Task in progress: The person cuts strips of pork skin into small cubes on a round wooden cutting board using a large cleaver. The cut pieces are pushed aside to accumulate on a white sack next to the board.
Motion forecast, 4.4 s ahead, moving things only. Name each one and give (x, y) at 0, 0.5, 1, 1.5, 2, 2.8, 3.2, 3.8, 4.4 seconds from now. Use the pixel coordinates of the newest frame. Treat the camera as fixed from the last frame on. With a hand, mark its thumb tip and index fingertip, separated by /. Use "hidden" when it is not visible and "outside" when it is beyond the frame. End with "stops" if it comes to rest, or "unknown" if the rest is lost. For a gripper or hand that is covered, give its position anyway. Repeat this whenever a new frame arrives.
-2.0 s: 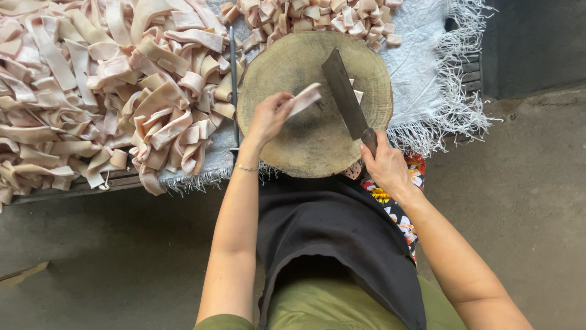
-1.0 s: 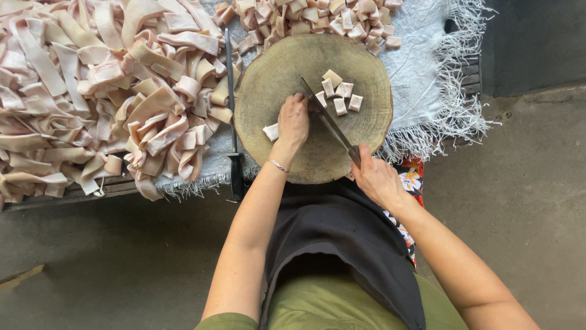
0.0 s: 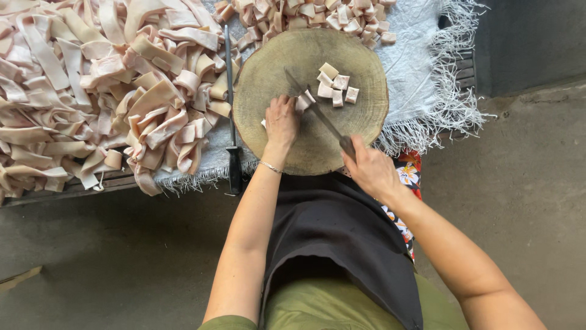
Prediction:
large cleaver: (320, 112) (309, 112) (301, 74) (323, 109) (312, 101) (317, 101) (324, 125) (291, 85) (312, 98)
pork skin strip: (287, 110) (283, 119) (281, 117) (291, 104) (292, 101) (295, 97) (288, 98) (288, 104) (288, 98)
left hand: (298, 112)/(296, 99) (294, 110)/(299, 105) (287, 128)/(277, 99) (297, 105)/(296, 91) (294, 102)/(300, 95) (292, 110)/(287, 95) (292, 98)/(294, 96) (297, 108)/(294, 101) (201, 116)/(198, 102)
right hand: (344, 154)/(352, 139) (336, 153)/(344, 134) (322, 117)/(334, 99) (343, 150)/(353, 137) (339, 140)/(347, 124) (337, 144)/(347, 130) (344, 162)/(354, 147) (319, 126)/(327, 110) (336, 146)/(345, 132)

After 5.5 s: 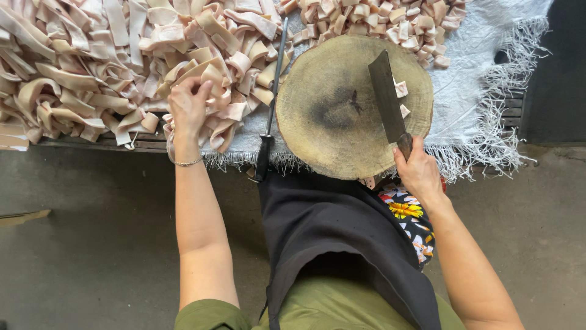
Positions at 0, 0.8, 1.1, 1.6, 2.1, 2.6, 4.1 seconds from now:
large cleaver: (389, 103) (387, 104) (386, 109) (385, 110) (372, 131) (356, 80) (354, 72)
pork skin strip: (190, 93) (354, 120) (339, 117) (342, 113) (330, 121) (333, 121) (333, 115)
left hand: (208, 83)/(204, 81) (331, 132)/(332, 109) (352, 118)/(352, 101) (357, 119)/(356, 99) (351, 110)/(354, 108) (360, 120)/(361, 104) (355, 116)/(355, 99)
right hand: (395, 149)/(410, 139) (393, 150)/(407, 140) (391, 153)/(406, 140) (393, 160)/(405, 152) (385, 176)/(401, 165) (371, 130)/(387, 115) (366, 121)/(380, 111)

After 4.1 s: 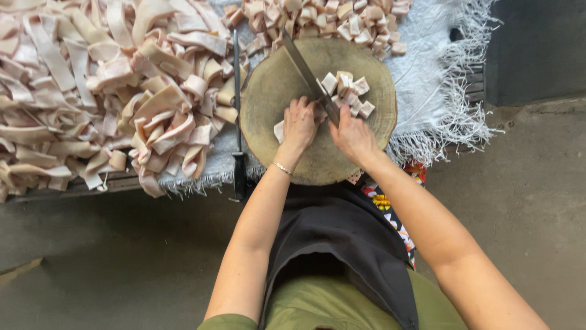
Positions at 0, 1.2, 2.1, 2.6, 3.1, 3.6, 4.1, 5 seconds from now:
large cleaver: (309, 77) (308, 100) (325, 125) (312, 105) (309, 78) (327, 129) (312, 106) (322, 114)
pork skin strip: (298, 123) (294, 123) (295, 111) (294, 114) (294, 112) (296, 111) (297, 113) (302, 104)
left hand: (320, 120)/(317, 103) (308, 121)/(310, 111) (298, 113)/(298, 99) (300, 115)/(304, 105) (298, 127)/(289, 96) (301, 112)/(299, 102) (304, 119)/(305, 103) (301, 116)/(294, 96)
right hand: (331, 124)/(344, 111) (335, 147)/(347, 133) (347, 166)/(359, 154) (334, 150)/(347, 139) (330, 122)/(344, 113) (347, 171)/(359, 159) (334, 150)/(346, 141) (343, 157)/(354, 146)

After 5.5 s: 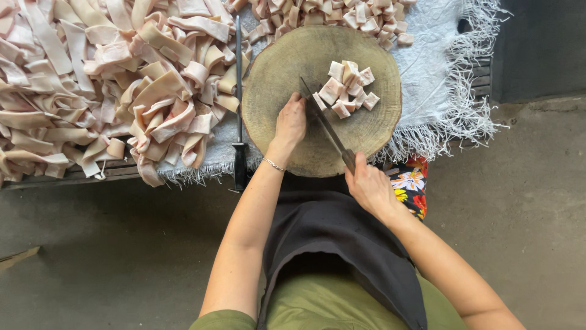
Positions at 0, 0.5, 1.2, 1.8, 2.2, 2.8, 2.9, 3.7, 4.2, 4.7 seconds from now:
large cleaver: (327, 125) (302, 72) (314, 107) (348, 94) (350, 96) (351, 100) (352, 106) (328, 95) (329, 74) (340, 132)
pork skin strip: hidden hidden hidden (178, 137) (283, 104) (304, 113) (305, 111) (299, 119) (300, 108) (294, 113)
small heap of pork skin cubes: (348, 88) (348, 88) (348, 88) (356, 81) stops
left hand: (301, 105)/(305, 104) (311, 113)/(311, 101) (237, 134)/(233, 118) (178, 128)/(176, 130) (272, 104)/(280, 107) (324, 111)/(320, 94) (323, 110)/(321, 96) (320, 107)/(325, 98) (318, 116)/(307, 90) (310, 104)/(311, 101)
right hand: (347, 169)/(358, 158) (326, 120)/(339, 106) (340, 156)/(350, 146) (363, 142)/(376, 136) (363, 145)/(378, 138) (365, 153)/(375, 141) (366, 157)/(376, 145) (353, 144)/(365, 128) (348, 124)/(360, 109) (362, 173)/(375, 158)

